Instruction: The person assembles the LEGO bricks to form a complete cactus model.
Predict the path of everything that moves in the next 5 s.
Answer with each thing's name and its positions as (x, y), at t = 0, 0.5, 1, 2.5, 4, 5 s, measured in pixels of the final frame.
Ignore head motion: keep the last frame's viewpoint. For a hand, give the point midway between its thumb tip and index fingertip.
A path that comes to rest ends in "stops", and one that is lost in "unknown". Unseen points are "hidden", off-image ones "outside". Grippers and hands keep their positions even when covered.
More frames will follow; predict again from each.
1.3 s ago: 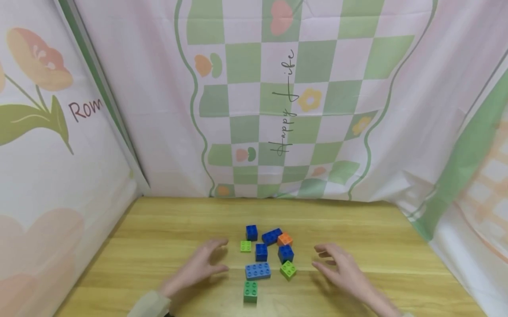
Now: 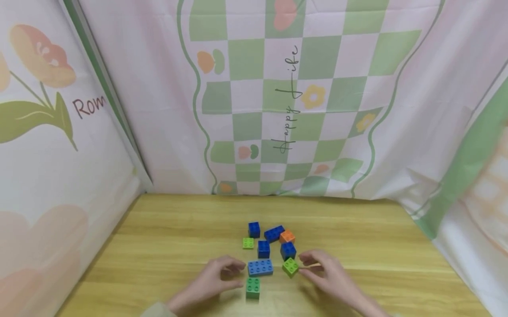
left hand: (256, 275) (260, 280) (262, 283) stops
right hand: (309, 265) (299, 265) (290, 265) (277, 264) (274, 269) (281, 267)

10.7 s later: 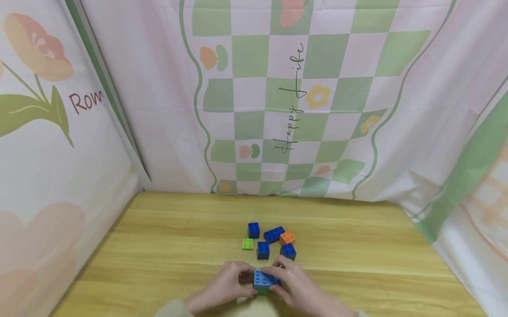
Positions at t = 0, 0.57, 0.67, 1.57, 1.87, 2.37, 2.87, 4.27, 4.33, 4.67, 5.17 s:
right hand: (275, 279) (275, 281) (275, 280) (276, 279) (277, 280) (291, 270) (303, 270) (300, 275) (300, 274) (301, 274) (304, 272)

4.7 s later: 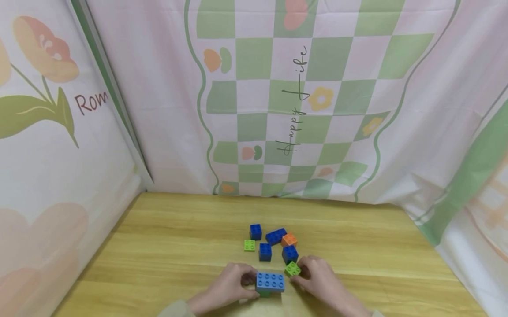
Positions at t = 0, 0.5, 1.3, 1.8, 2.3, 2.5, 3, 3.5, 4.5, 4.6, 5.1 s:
lime green square brick: (293, 269) (294, 269) (293, 265) (290, 264) (284, 266) (281, 268) (272, 272) (267, 275) stops
right hand: (303, 276) (306, 274) (306, 270) (303, 269) (296, 269) (294, 270) (282, 274) (278, 275) stops

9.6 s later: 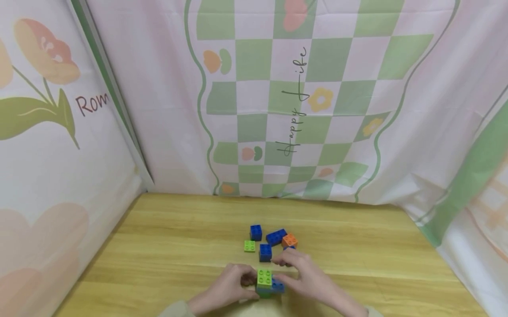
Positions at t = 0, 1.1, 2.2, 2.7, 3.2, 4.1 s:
right hand: (282, 269) (299, 230) (299, 227) (296, 230) stops

